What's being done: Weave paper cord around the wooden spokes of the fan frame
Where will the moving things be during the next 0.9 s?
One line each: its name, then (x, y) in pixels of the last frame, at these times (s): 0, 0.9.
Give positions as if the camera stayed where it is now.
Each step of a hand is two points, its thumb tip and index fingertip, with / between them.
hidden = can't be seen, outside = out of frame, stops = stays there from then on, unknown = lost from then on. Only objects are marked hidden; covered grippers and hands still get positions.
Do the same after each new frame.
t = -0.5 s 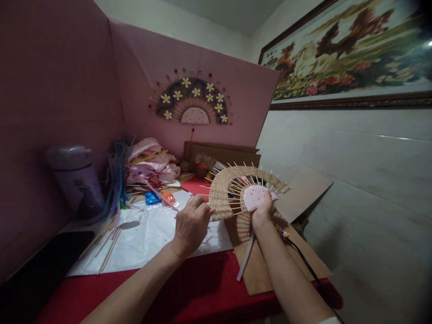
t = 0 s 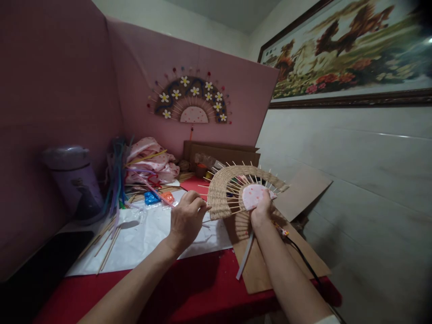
left hand: (209, 204)/(205, 209) (213, 213)/(206, 217)

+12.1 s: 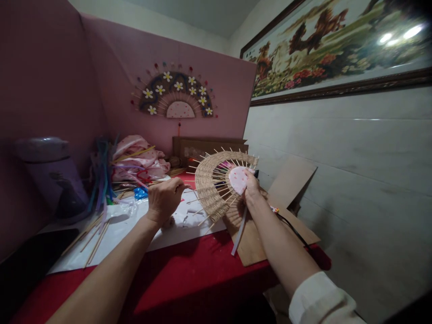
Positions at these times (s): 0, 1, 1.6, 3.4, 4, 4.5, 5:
woven paper-cord fan with wooden spokes and pink center: (224, 180) (226, 179) (225, 180) (226, 182) (229, 182) (230, 180) (234, 178)
left hand: (185, 183)/(180, 189) (185, 183)/(178, 188) (185, 183)/(179, 187) (183, 185)/(183, 187) (202, 200)/(206, 200) (202, 200)/(201, 200) (199, 201)/(195, 204)

